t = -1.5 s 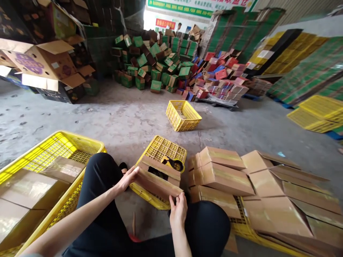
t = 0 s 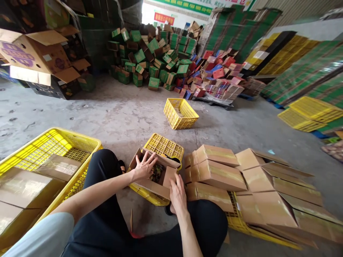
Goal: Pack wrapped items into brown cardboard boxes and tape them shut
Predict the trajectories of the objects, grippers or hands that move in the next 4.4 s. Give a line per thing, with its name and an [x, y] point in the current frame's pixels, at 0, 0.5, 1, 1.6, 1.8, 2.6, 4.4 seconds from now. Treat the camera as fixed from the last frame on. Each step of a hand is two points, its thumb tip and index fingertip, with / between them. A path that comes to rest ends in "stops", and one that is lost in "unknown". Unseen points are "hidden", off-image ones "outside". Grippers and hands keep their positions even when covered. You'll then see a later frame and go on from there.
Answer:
plastic-wrapped yellow-green fruit: hidden hidden hidden hidden [157, 170] [161, 177] [162, 176]
left hand: [151, 172]/[158, 159] [144, 165]/[149, 153] [143, 165]/[147, 153] [142, 161]/[149, 154] [140, 165]/[147, 156] [151, 179]/[150, 182] [155, 161]/[153, 166]
right hand: [173, 187]/[168, 179] [165, 175]/[165, 174] [178, 185]/[171, 169] [153, 177]/[149, 172] [163, 179]/[159, 175] [164, 178]/[160, 176] [168, 172]/[165, 167]

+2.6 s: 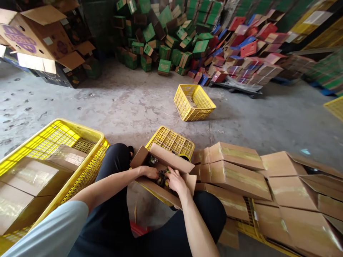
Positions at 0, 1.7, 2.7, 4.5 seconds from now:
left hand: [155, 179]/[154, 182] [160, 161]/[158, 165] unknown
right hand: [170, 179]/[165, 175] [175, 174]/[171, 167] [175, 178]/[169, 169] [167, 186]/[166, 172]

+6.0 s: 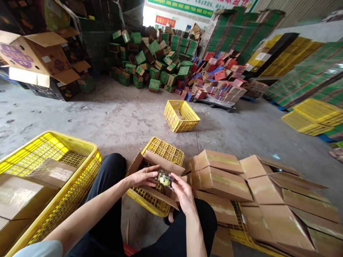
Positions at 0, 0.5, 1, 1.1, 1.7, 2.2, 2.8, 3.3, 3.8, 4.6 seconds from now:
left hand: [157, 174]/[160, 166] [156, 169]/[158, 168] [155, 167]/[161, 167] [157, 171]/[161, 166] [157, 169]/[160, 172] [155, 176]/[160, 160] [158, 173]/[159, 169] [159, 173]/[158, 174] [160, 174]/[164, 170] [159, 175]/[162, 171]
right hand: [172, 182]/[171, 173] [170, 180]/[170, 168] [169, 176]/[169, 168] [169, 175]/[168, 169] [170, 173]/[167, 171] [173, 173]/[173, 168] [170, 174]/[167, 171] [162, 182]/[160, 175] [167, 176]/[166, 170] [169, 175]/[168, 172]

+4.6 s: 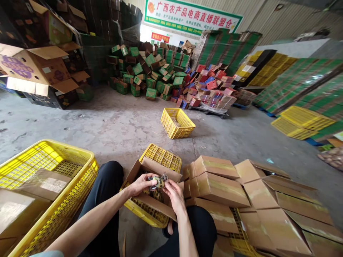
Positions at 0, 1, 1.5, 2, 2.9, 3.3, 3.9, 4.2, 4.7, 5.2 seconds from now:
left hand: [156, 182]/[159, 178] [155, 175]/[158, 173] [157, 181]/[160, 179] [154, 174]/[157, 169] [158, 186]/[161, 181] [156, 179]/[159, 174] [156, 181]/[157, 175] [156, 181]/[157, 175] [156, 181]/[158, 175] [156, 187]/[159, 171]
right hand: [166, 182]/[166, 179] [163, 183]/[164, 175] [165, 180]/[163, 190] [165, 182]/[166, 174] [166, 182]/[171, 170] [164, 183]/[163, 176] [168, 182]/[169, 173] [166, 183]/[170, 172] [168, 182]/[170, 172] [165, 183]/[165, 178]

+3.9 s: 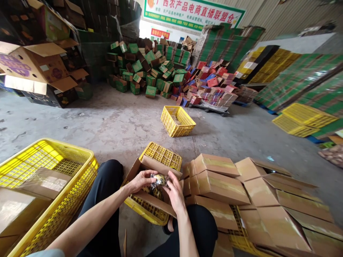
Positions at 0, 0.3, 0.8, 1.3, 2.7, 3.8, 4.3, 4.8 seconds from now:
left hand: [156, 180]/[157, 173] [156, 180]/[157, 173] [156, 179]/[158, 173] [156, 186]/[159, 169] [158, 187]/[164, 179] [156, 176]/[159, 175] [156, 183]/[158, 170] [156, 179]/[156, 167]
right hand: [168, 180]/[169, 172] [166, 182]/[170, 171] [168, 180]/[171, 170] [166, 182]/[165, 177] [164, 183]/[164, 176] [165, 184]/[166, 178] [166, 182]/[169, 171] [162, 185]/[165, 184]

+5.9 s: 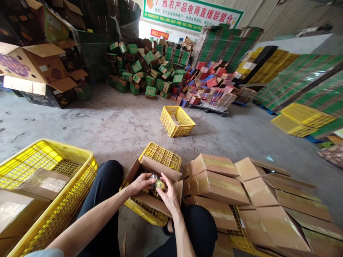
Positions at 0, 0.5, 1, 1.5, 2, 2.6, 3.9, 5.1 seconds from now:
plastic-wrapped yellow-green fruit: hidden hidden [156, 194] [159, 193] [161, 188] [158, 177] [160, 179] [157, 180]
left hand: [156, 180]/[157, 177] [155, 176]/[155, 178] [154, 174]/[154, 173] [154, 176]/[155, 173] [154, 178]/[155, 174] [153, 174]/[156, 176] [153, 172]/[157, 172] [153, 175]/[155, 171]
right hand: [158, 187]/[162, 173] [158, 186]/[161, 174] [166, 189]/[167, 179] [161, 191]/[158, 191] [152, 192]/[154, 191] [174, 179]/[164, 176] [169, 179]/[170, 178] [167, 181]/[165, 175]

